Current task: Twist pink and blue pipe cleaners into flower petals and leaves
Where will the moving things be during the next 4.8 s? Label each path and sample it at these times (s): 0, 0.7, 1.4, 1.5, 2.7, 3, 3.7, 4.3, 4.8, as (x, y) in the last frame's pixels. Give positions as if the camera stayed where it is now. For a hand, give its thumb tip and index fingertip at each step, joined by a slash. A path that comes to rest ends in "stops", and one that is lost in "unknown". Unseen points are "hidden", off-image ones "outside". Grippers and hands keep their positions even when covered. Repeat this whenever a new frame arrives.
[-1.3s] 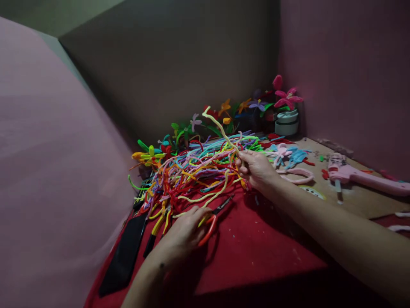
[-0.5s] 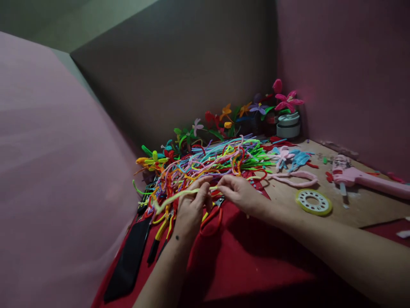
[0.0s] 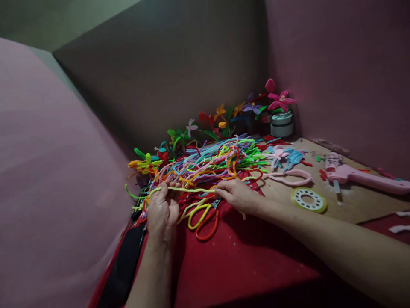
pale yellow pipe cleaner: (191, 190) (196, 191) (202, 190) (203, 191) (204, 194) (204, 193) (204, 196) (206, 199) (214, 199)
left hand: (167, 182)/(166, 184) (155, 191)/(158, 187) (161, 186)/(164, 185) (160, 187)/(163, 187) (161, 185)/(167, 179) (163, 185)/(168, 183) (164, 189)/(170, 188) (171, 190)/(172, 190) (168, 188)/(150, 180)
right hand: (217, 192)/(217, 200) (225, 172)/(225, 174) (230, 163)/(232, 164) (230, 165)/(231, 165) (233, 161)/(231, 162) (234, 162)/(233, 163) (231, 162)/(229, 165) (231, 166)/(230, 168) (271, 138)/(267, 136)

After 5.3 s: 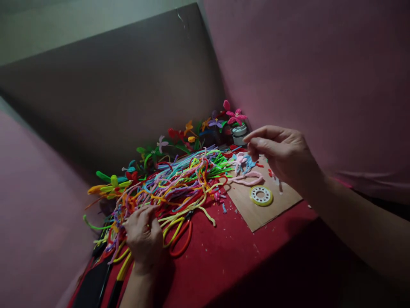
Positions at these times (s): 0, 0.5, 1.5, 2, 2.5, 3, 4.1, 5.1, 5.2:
pink pipe cleaner petal pieces: (240, 163) (236, 164) (239, 164) (241, 163) (239, 180) (243, 177) stops
left hand: (155, 215)/(159, 208) (163, 214)/(169, 210) (164, 213)/(169, 209) (164, 213)/(169, 209) (164, 214)/(170, 210) (165, 213)/(171, 209) (166, 214)/(172, 210) (178, 218)/(182, 216) (175, 217)/(180, 215)
right hand: (250, 141)/(246, 140) (240, 161)/(237, 163) unknown

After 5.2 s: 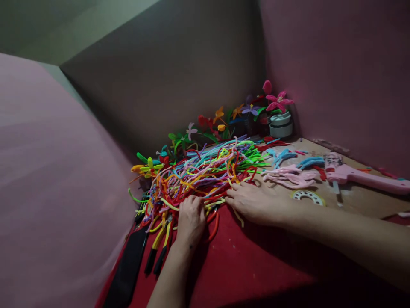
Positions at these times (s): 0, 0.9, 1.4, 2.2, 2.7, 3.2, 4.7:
left hand: (202, 204)/(207, 203) (177, 173)/(175, 172) (166, 182)/(167, 180) (190, 193)/(195, 188) (170, 178)/(174, 180) (170, 174)/(172, 175) (164, 155)/(166, 150)

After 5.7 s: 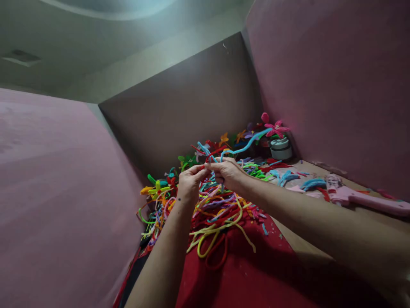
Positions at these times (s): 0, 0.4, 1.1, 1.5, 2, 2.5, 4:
long blue pipe cleaner: (224, 154) (230, 156) (274, 165) (273, 157) (227, 235) (235, 250) (236, 259)
long blue pipe cleaner: (229, 153) (235, 154) (278, 170) (276, 159) (231, 241) (239, 249) (240, 262)
red pipe cleaner: (209, 157) (199, 151) hidden hidden hidden hidden hidden
left hand: (210, 168)/(209, 166) (193, 163)/(193, 167) (194, 177)/(189, 173) (199, 179)/(191, 173) (226, 217)/(226, 205) (221, 262)/(218, 278) (218, 281)/(220, 258)
right hand: (204, 162)/(214, 166) (220, 159)/(223, 164) (289, 181)/(287, 178) (280, 165)/(282, 164) (226, 213)/(224, 214) (256, 246)/(268, 253) (261, 265)/(251, 261)

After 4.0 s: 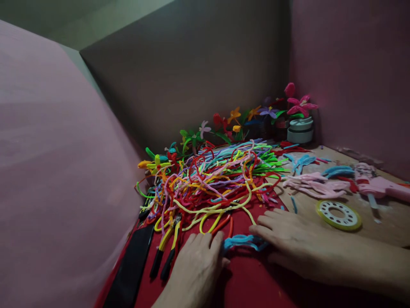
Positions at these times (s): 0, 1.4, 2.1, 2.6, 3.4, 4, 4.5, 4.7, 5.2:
long blue pipe cleaner: (242, 240) (248, 236) (248, 236) (248, 236) (248, 236) (248, 236) (248, 236) (248, 236) (253, 225)
long blue pipe cleaner: (247, 245) (260, 236) stops
mint green pipe cleaner: hidden hidden hidden (263, 212) (248, 217) (215, 131) hidden hidden hidden
left hand: (220, 259)/(223, 238) (201, 167)/(201, 168) unknown
right hand: (271, 250)/(260, 245) (219, 170)/(213, 168) (220, 170)/(214, 169) (233, 170)/(224, 184) (273, 222)/(262, 225) (237, 131)/(234, 132) (243, 151)/(239, 156) (275, 231)/(270, 233) (268, 224)/(268, 230)

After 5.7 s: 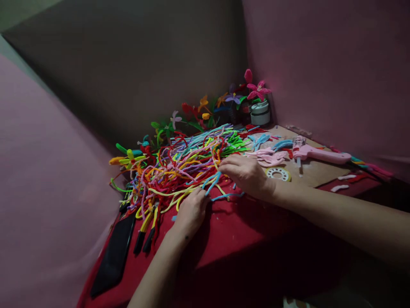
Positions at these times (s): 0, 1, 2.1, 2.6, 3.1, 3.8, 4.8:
long blue pipe cleaner: (213, 181) (206, 181) (230, 187) (210, 161) (199, 163) (209, 158) (202, 167)
left hand: (209, 196)/(211, 202) (177, 202)/(177, 207) (216, 216)/(216, 225) (150, 190)/(153, 193) (197, 155)/(201, 158) (218, 164)/(218, 162) (200, 161)/(202, 160)
right hand: (225, 170)/(217, 175) (244, 160)/(243, 166) (240, 140)/(240, 146) (249, 122)/(249, 125) (227, 132)/(226, 132) (211, 154)/(208, 159) (209, 168)/(206, 174)

